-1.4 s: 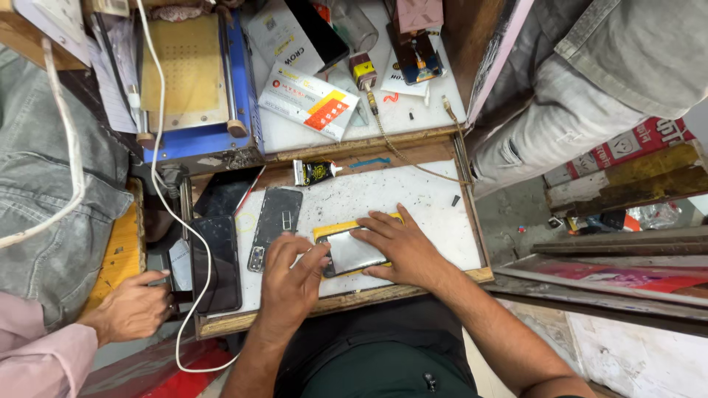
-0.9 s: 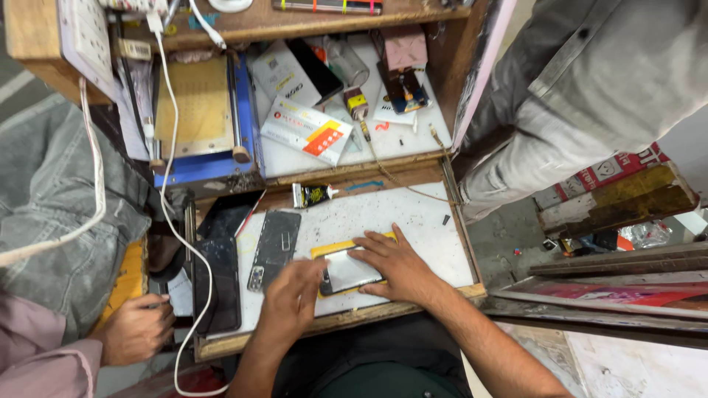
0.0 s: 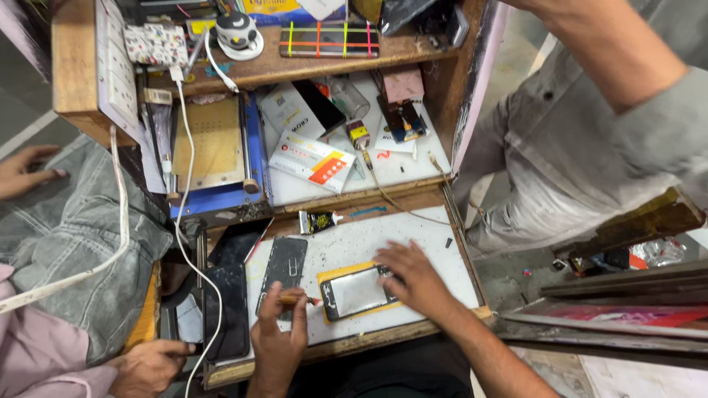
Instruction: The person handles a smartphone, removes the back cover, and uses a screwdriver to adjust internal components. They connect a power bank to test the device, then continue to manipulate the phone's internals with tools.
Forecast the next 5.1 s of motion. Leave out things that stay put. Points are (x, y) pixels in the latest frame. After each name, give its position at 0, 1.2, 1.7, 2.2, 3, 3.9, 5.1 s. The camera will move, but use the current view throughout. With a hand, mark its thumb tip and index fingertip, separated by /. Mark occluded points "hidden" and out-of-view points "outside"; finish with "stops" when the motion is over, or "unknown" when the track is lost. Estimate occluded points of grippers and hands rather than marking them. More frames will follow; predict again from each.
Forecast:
gold screwdriver with red tip: (297, 298) (288, 302) (306, 298) (317, 304) (302, 286) (306, 295) hidden
left hand: (306, 301)/(281, 283) (296, 303)/(263, 289) (315, 301)/(282, 285) (325, 303)/(295, 286) (315, 285)/(289, 271) (318, 294)/(294, 279) (322, 294)/(326, 275)
right hand: (380, 283)/(376, 260) (395, 230)/(400, 229) (341, 300)/(345, 294) (344, 305)/(349, 298) (342, 325)/(339, 287) stops

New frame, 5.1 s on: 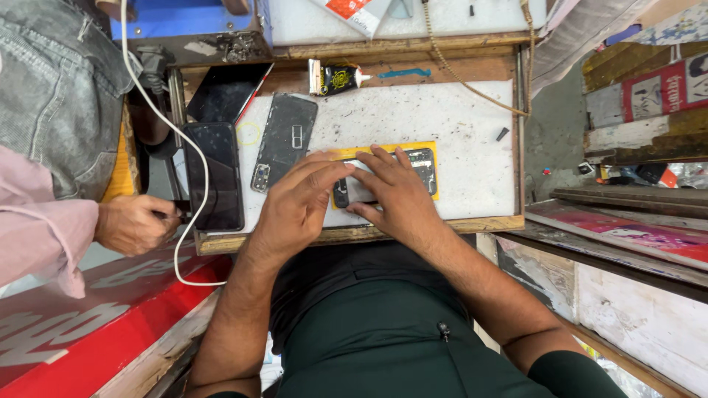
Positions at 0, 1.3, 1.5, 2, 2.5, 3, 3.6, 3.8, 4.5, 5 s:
gold screwdriver with red tip: hidden hidden hidden (238, 178) (349, 173) (241, 166) (244, 147) (247, 143) (288, 188) (293, 187)
opened smartphone with exposed silver battery: (383, 178) (382, 177) (382, 176) (385, 180) (385, 180) (385, 180) (379, 195) (381, 196) (379, 179) (380, 178)
left hand: (332, 179)/(341, 158) (336, 177)/(341, 159) (335, 181)/(337, 159) (264, 180)/(212, 152) (342, 192)/(339, 166) (254, 179)/(247, 159) (266, 144)/(201, 122) (264, 138)/(203, 117) (303, 187)/(253, 160) (307, 187)/(260, 160)
right hand: (353, 211)/(351, 169) (353, 222)/(351, 183) (352, 221)/(351, 184) (427, 135)/(426, 126) (439, 156)/(436, 143) (441, 164)/(437, 151) (419, 213)/(422, 160) (412, 225)/(408, 168) (393, 215)/(391, 179) (365, 229)/(357, 207)

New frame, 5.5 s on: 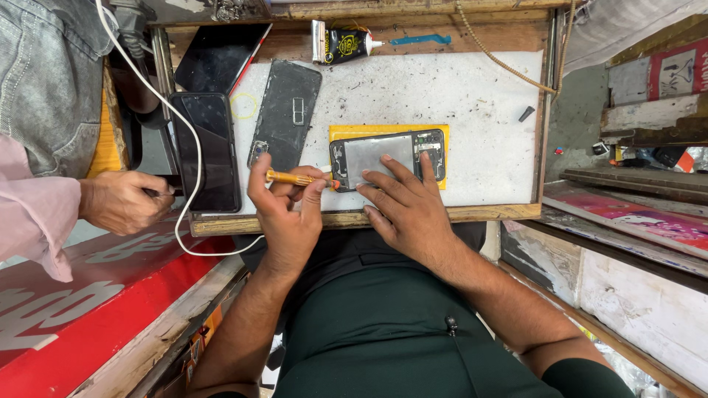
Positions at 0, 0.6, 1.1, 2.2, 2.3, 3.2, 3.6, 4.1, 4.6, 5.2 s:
gold screwdriver with red tip: (301, 179) hidden hidden hidden (364, 197) (249, 112) (247, 155) (318, 161) (362, 117) (363, 117)
left hand: (320, 181)/(278, 156) (343, 209)/(368, 196) (352, 208)/(375, 194) (359, 210)/(383, 199) (362, 212)/(386, 201) (259, 114)/(213, 88) (263, 157)/(203, 133) (325, 168)/(281, 129) (371, 122)/(329, 78) (368, 120)/(332, 80)
right hand: (368, 211)/(360, 188) (363, 213)/(360, 174) (360, 213)/(360, 175) (371, 210)/(367, 176) (373, 210)/(369, 177) (369, 204)/(366, 175) (370, 202)/(366, 177) (449, 167)/(450, 140) (430, 175)/(434, 139) (428, 175)/(432, 141)

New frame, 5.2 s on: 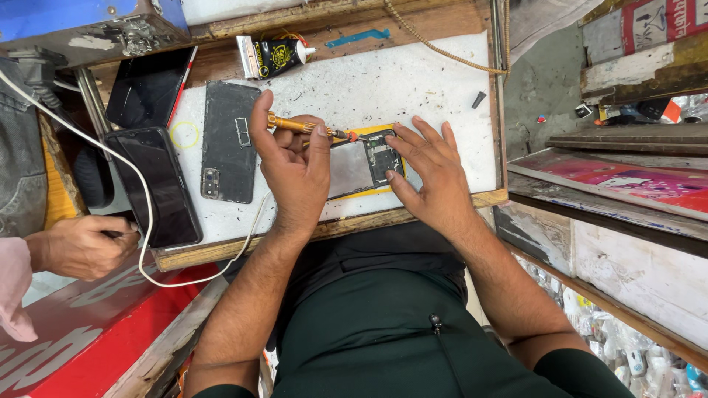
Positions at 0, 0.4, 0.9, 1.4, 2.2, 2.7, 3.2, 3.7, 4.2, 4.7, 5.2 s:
gold screwdriver with red tip: (311, 128) (314, 132) (326, 142) (383, 138) (376, 135) (371, 133) (180, 136) (198, 155) (329, 167) stops
left hand: (318, 130)/(270, 95) (322, 134)/(274, 100) (336, 146)/(300, 120) (378, 163)/(416, 134) (387, 152)/(417, 127) (394, 148)/(422, 125) (199, 133)/(127, 113) (219, 157)/(144, 138) (338, 172)/(298, 132) stops
right hand: (390, 176)/(389, 140) (380, 184)/(377, 144) (377, 185)/(392, 130) (380, 185)/(390, 137) (381, 191)/(392, 131) (383, 187)/(392, 136) (397, 169)/(410, 122) (413, 160)/(411, 128) (394, 175)/(393, 132) (391, 171)/(393, 132) (389, 166)/(393, 125)

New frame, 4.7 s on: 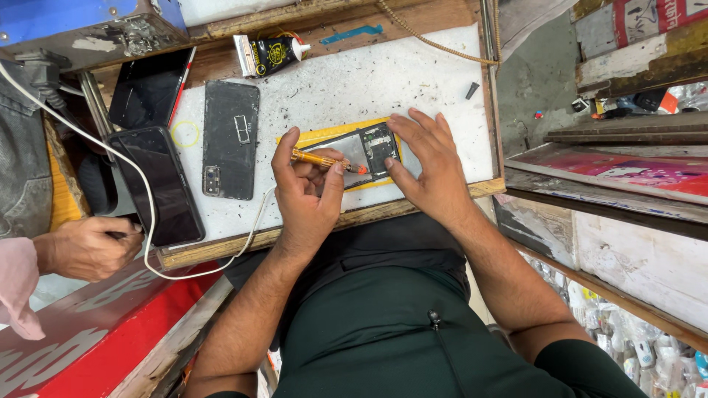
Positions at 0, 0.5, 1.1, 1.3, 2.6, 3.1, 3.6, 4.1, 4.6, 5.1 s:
gold screwdriver with red tip: (327, 163) (329, 162) (329, 163) (330, 162) (385, 176) (391, 188) (399, 182) (401, 182) (191, 164) (187, 161)
left hand: (336, 167)/(297, 130) (336, 166)/(298, 131) (337, 166)/(300, 131) (339, 167)/(302, 132) (387, 193)/(420, 176) (401, 194)/(423, 180) (400, 202)/(425, 192) (404, 196)/(435, 189) (214, 154)/(143, 143) (206, 154)/(132, 145)
right hand: (389, 165)/(389, 125) (387, 160)/(389, 119) (386, 160)/(388, 119) (386, 161)/(389, 120) (394, 154)/(389, 117) (394, 156)/(392, 120) (394, 168)/(392, 121) (393, 161)/(392, 121) (410, 145)/(405, 118) (413, 144)/(408, 120)

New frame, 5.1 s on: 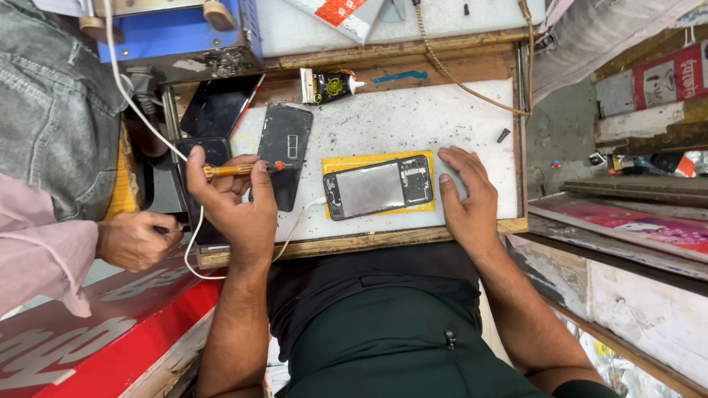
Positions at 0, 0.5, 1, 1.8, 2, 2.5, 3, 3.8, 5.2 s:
gold screwdriver with red tip: (243, 169) (371, 146) (380, 150) (385, 155) (396, 162) (402, 168) (403, 167) (430, 172) (446, 170)
left hand: (259, 165)/(202, 150) (381, 153)/(340, 111) (390, 155)/(357, 113) (394, 161)/(364, 121) (403, 168)/(382, 136) (409, 172)/(391, 145) (410, 171)/(392, 144) (437, 183)/(478, 168) (461, 189)/(490, 171)
right hand: (445, 177)/(442, 154) (440, 179)/(442, 156) (432, 181)/(430, 159) (434, 179)/(429, 160) (434, 178)/(429, 160) (434, 180)/(429, 161) (431, 180)/(427, 163) (442, 183)/(437, 163) (440, 183)/(441, 165)

